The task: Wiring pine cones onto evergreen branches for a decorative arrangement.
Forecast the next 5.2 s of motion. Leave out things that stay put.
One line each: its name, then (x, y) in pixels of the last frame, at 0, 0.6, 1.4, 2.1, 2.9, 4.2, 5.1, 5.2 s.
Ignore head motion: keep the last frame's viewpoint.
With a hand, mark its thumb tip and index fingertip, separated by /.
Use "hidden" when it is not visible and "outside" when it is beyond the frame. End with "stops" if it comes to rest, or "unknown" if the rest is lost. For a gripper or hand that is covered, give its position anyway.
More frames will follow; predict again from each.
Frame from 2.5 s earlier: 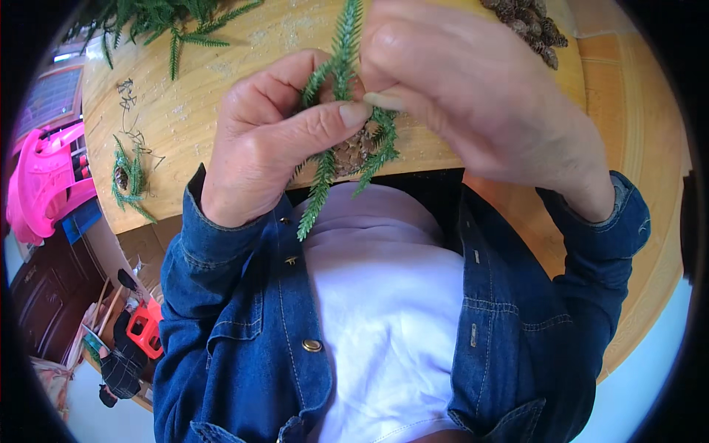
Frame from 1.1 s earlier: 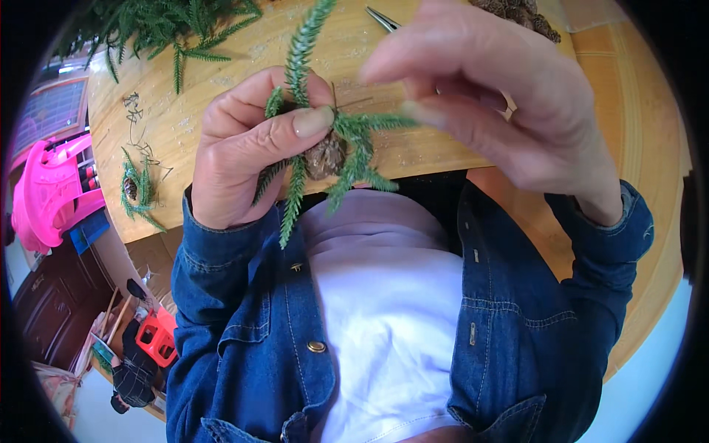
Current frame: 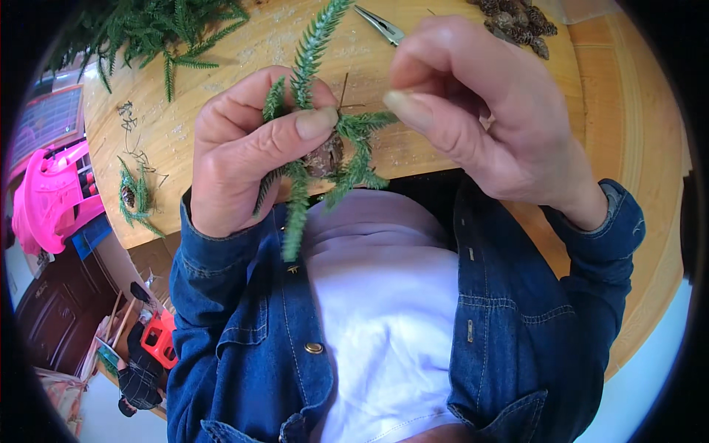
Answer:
evergreen sprig with pine cone: (319, 142) (346, 151) (363, 179) (327, 119) (292, 121) (300, 140) (317, 141) (318, 132)
yellow and black needle-nose pliers: (405, 44) (405, 44) (405, 44) (405, 44) (393, 61) (384, 136) (434, 133) (435, 128)
left hand: (325, 121)/(327, 102) (351, 140)/(360, 119) (364, 150)/(377, 137) (315, 85)/(329, 71) (269, 92)/(292, 59) (279, 109)/(306, 70) (306, 100)/(329, 75) (310, 97)/(327, 71)
right hand: (398, 118)/(381, 88) (394, 147)/(397, 131) (422, 160)/(411, 143) (442, 113)/(463, 81) (460, 105)/(462, 78) (473, 199)/(452, 157) (482, 179)/(464, 157) (481, 177)/(465, 157)

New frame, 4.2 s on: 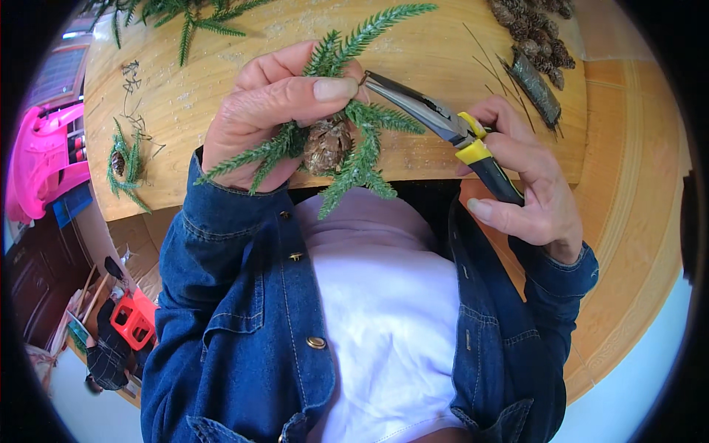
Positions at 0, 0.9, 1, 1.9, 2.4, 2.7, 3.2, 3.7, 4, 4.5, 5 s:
evergreen sprig with pine cone: (330, 124) (347, 128) (350, 120) (339, 101) (340, 97) (339, 96) (337, 95) (338, 93) (339, 91) (318, 91) (325, 103)
yellow and black needle-nose pliers: (465, 135) (475, 135) (473, 131) (462, 128) (458, 122) (454, 119) (450, 113) (447, 109) (448, 104) (474, 112) (442, 121)
left hand: (316, 87)/(349, 54) (347, 84)/(369, 65) (352, 81)/(369, 61) (335, 64)/(344, 40) (333, 61)/(344, 39) (332, 59)/(343, 38) (315, 53)/(330, 32) (335, 53)/(345, 45) (334, 50)/(345, 46) (310, 54)/(322, 38) (319, 65)/(331, 38)
right hand: (483, 209)/(469, 167) (491, 192)/(478, 169) (490, 190)/(479, 168) (467, 210)/(452, 158) (464, 190)/(456, 157) (463, 188)/(455, 155) (462, 180)/(453, 148) (459, 162)/(451, 136) (469, 147)/(465, 118) (477, 174)/(470, 140) (460, 172)/(447, 143)

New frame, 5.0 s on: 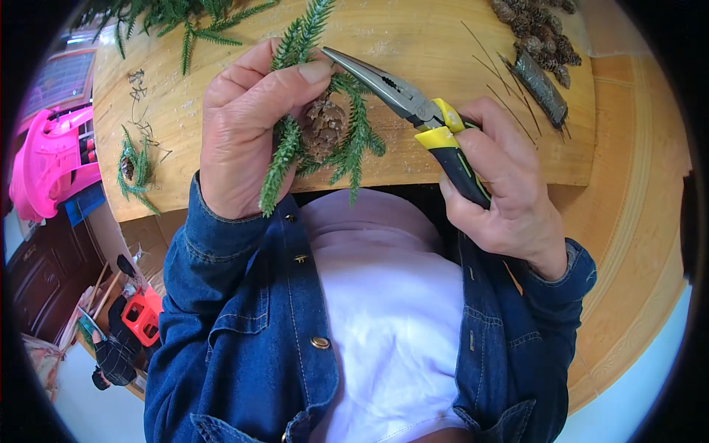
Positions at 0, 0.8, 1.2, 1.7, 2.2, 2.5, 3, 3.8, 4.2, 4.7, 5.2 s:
evergreen sprig with pine cone: (318, 111) (328, 102) (314, 126) (322, 138) (325, 127) (317, 125) (314, 112) (278, 123) (208, 163) (146, 154) (137, 208)
evergreen sprig with pine cone: (133, 169) (133, 169) (133, 169) (133, 169) (133, 169) (133, 169) (133, 169) (133, 169) (133, 169) (137, 168) (130, 215)
yellow and black needle-nose pliers: (436, 125) (459, 124) (471, 153) (464, 163) (455, 154) (445, 149) (434, 131) (409, 143) (433, 157) (431, 127) (461, 58)
left hand: (310, 73)/(321, 45) (314, 64)/(331, 42) (289, 87)/(326, 61) (299, 106)/(344, 73) (313, 92)/(314, 69) (294, 94)/(314, 68) (285, 87)/(300, 29) (252, 118)/(267, 19) (175, 160)/(168, 71) (127, 167)/(109, 152) (121, 231)/(110, 215)
right hand: (461, 176)/(446, 147) (467, 200)/(463, 158) (509, 269)/(467, 195) (506, 262)/(460, 203) (498, 250)/(457, 194) (479, 240)/(456, 195) (464, 220)/(447, 178) (440, 237)/(430, 187) (457, 244)/(449, 194) (444, 193)/(452, 163) (477, 90)/(479, 82)

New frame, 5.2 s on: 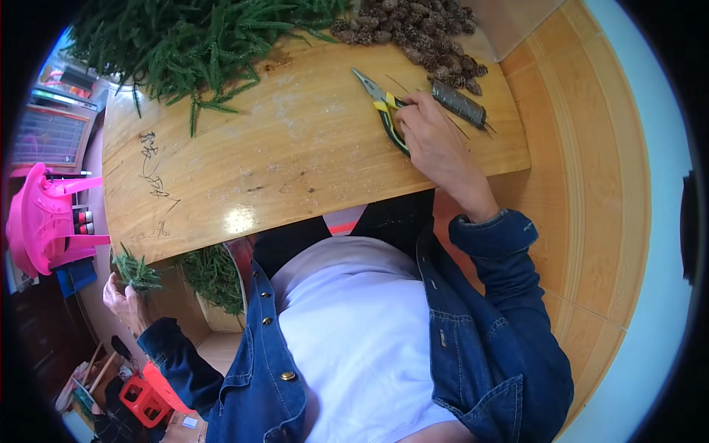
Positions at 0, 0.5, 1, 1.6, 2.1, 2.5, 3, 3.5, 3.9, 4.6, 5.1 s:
plastic-wrapped wire bundle: (458, 104) (452, 102) (453, 100) (447, 101) (450, 103) (453, 101) (453, 95) (452, 90) (453, 96) (452, 104) (452, 104)
left hand: (123, 288)/(112, 272) (170, 180)/(173, 155) (409, 83)/(404, 76) (407, 90)/(405, 83) (411, 84)/(409, 77) (417, 84)/(417, 77) (428, 88)/(425, 84) (424, 82)/(420, 82) (426, 72)/(431, 67) (417, 77)/(417, 73) (426, 86)/(422, 81)
right hand: (404, 123)/(404, 117) (455, 127)/(459, 123) (460, 117)/(464, 115) (456, 116)/(462, 102) (461, 118)/(466, 100) (467, 110)/(470, 96) (471, 102)/(470, 97) (469, 101)/(472, 97) (471, 103)/(473, 99) stops

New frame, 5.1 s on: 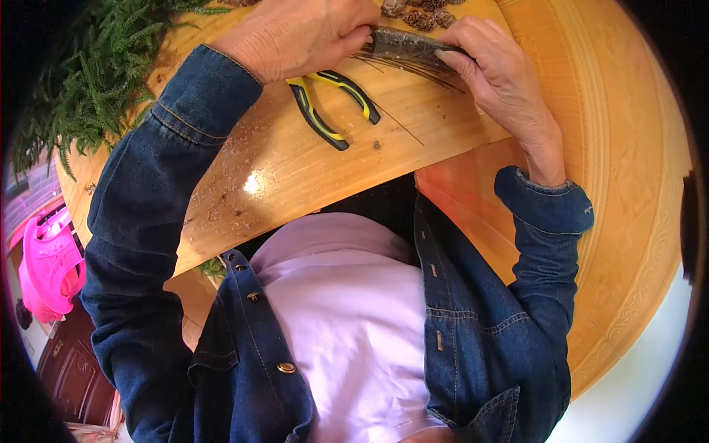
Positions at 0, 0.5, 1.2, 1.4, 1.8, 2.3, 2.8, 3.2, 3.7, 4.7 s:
plastic-wrapped wire bundle: (413, 50) (406, 51) (414, 44) (412, 42) (416, 36) stops
small bunch of thin wires: hidden hidden (359, 13) (326, 7) (310, 18) (312, 35) (369, 51) (371, 64) stops
left hand: (362, 31)/(357, 25) (354, 32)/(346, 25) (341, 9)/(339, 5) (304, 9)/outside (240, 32)/(249, 19) (246, 40)/(252, 28) (314, 40)/(324, 29) (358, 20)/(337, 5) (344, 19)/(339, 13) (247, 27)/(254, 15)
right hand: (444, 52)/(446, 42) (439, 60)/(446, 44) (440, 62)/(445, 41) (438, 58)/(444, 39) (440, 53)/(449, 34) (438, 48)/(444, 24) (442, 45)/(450, 27) (442, 48)/(449, 29) (442, 47)/(447, 27) (442, 49)/(447, 34)

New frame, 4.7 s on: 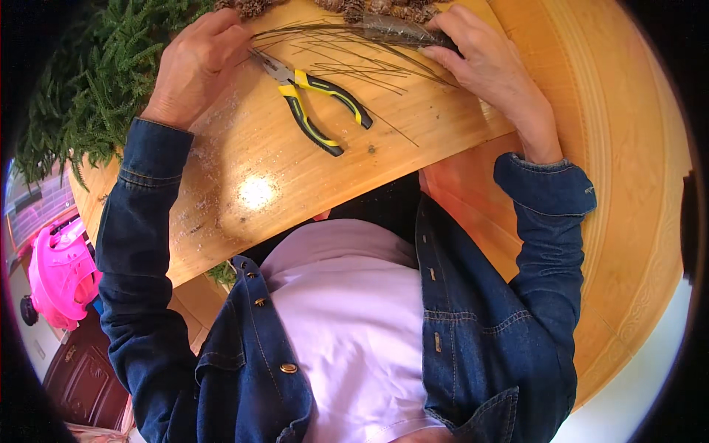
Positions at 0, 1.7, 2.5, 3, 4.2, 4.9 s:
small bunch of thin wires: (305, 30) (363, 51) stops
left hand: (243, 40)/(249, 29) (336, 41)/(329, 35) (262, 55)/(263, 46) (241, 65)/(242, 58) (228, 45)/(233, 27) (274, 25)/(276, 14)
right hand: (432, 48)/(436, 33) (431, 44)/(434, 28) (431, 48)/(435, 31) (431, 48)/(435, 31) (453, 92)/(458, 71) (444, 117)/(456, 82)

